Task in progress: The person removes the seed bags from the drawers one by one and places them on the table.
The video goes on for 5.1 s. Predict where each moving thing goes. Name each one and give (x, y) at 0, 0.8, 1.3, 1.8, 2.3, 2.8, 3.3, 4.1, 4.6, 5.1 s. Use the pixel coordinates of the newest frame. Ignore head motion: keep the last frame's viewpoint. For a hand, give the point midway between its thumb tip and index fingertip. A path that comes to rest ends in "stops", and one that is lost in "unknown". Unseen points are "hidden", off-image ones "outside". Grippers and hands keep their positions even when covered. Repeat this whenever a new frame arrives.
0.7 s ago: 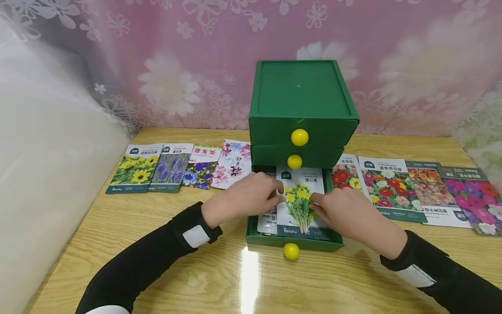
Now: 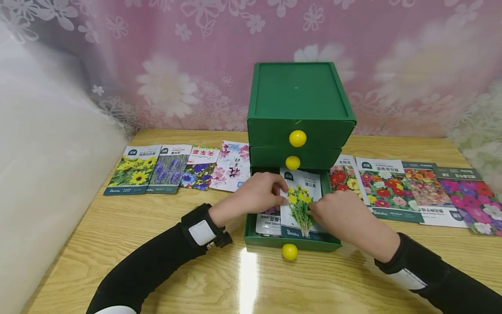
yellow dandelion seed packet: (303, 204) (298, 204) (288, 219) (269, 260) (256, 283) (250, 285) (248, 282) (247, 288) stops
purple flower seed packet: (269, 219) (269, 219) (269, 219) (269, 219) (269, 219) (269, 219) (269, 219) (269, 219) (282, 202) (282, 202)
left hand: (291, 196) (283, 190) (271, 204) (250, 240) (230, 277) (226, 282) (227, 278) (247, 218) (267, 202) (269, 202)
right hand: (318, 216) (316, 206) (314, 219) (297, 265) (280, 298) (275, 301) (271, 297) (292, 256) (306, 208) (301, 209)

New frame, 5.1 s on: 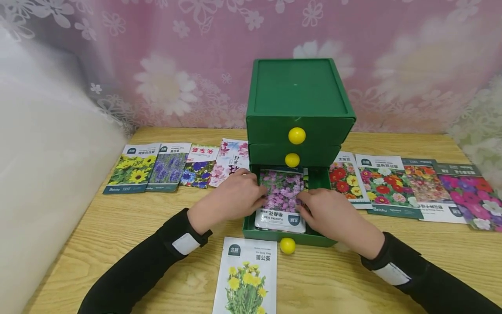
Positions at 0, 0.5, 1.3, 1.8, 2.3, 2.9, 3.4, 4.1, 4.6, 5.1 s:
purple flower seed packet: (282, 200) (282, 200) (290, 198) (294, 226) (301, 254) (302, 289) (295, 292) (297, 293) (297, 286) (298, 283)
left hand: (268, 200) (270, 197) (273, 189) (273, 212) (276, 240) (268, 296) (264, 307) (265, 308) (270, 288) (268, 277)
right hand: (301, 207) (300, 206) (311, 194) (318, 220) (328, 251) outside outside outside (328, 304) (327, 295)

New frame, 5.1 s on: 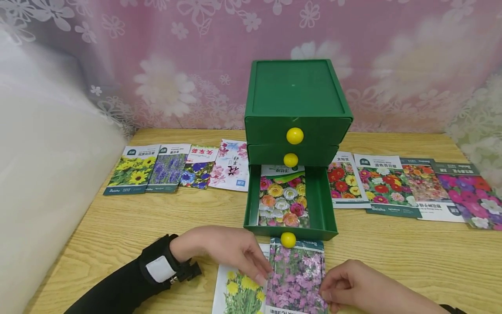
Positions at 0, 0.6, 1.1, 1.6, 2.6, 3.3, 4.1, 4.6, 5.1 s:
left hand: (267, 277) (262, 270) (263, 249) (273, 207) (268, 199) (275, 192) (279, 190) (278, 185) (275, 177)
right hand: (326, 294) (326, 292) (332, 259) (329, 208) (303, 204) (301, 205) (300, 203) (299, 204) (298, 193)

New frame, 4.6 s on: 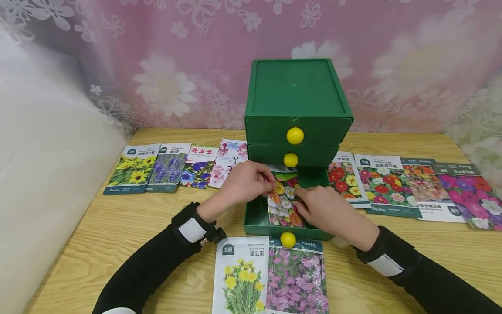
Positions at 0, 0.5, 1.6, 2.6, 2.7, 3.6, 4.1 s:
multicolored rose-like flower seed packet: (285, 198) (287, 196) (324, 233) (334, 283) (336, 283) (341, 283) (341, 282)
left hand: (279, 185) (275, 177) (302, 224) (318, 290) (320, 290) (328, 292) (324, 268)
right hand: (299, 204) (299, 193) (349, 228) (371, 305) (371, 304) (371, 303) (363, 271)

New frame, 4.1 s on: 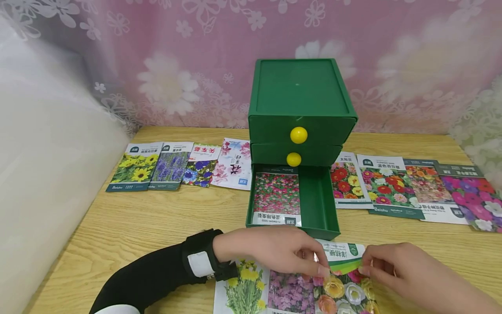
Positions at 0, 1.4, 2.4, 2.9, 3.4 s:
small red-pink flower seed packet: (277, 198) (290, 197) (286, 197) (289, 196) (299, 194)
left hand: (326, 268) (286, 195) (282, 194) (285, 185) (284, 181)
right hand: (365, 271) (306, 200) (298, 194) (306, 180) (320, 178)

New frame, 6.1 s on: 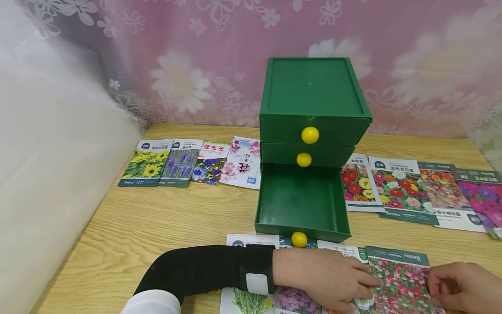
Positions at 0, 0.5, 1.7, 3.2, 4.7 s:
green drawer with yellow knob: (303, 204) (303, 204) (303, 204) (304, 197) (304, 189)
small red-pink flower seed packet: (401, 284) (402, 285) (409, 263) stops
left hand: (365, 306) (366, 295) (295, 113) unknown

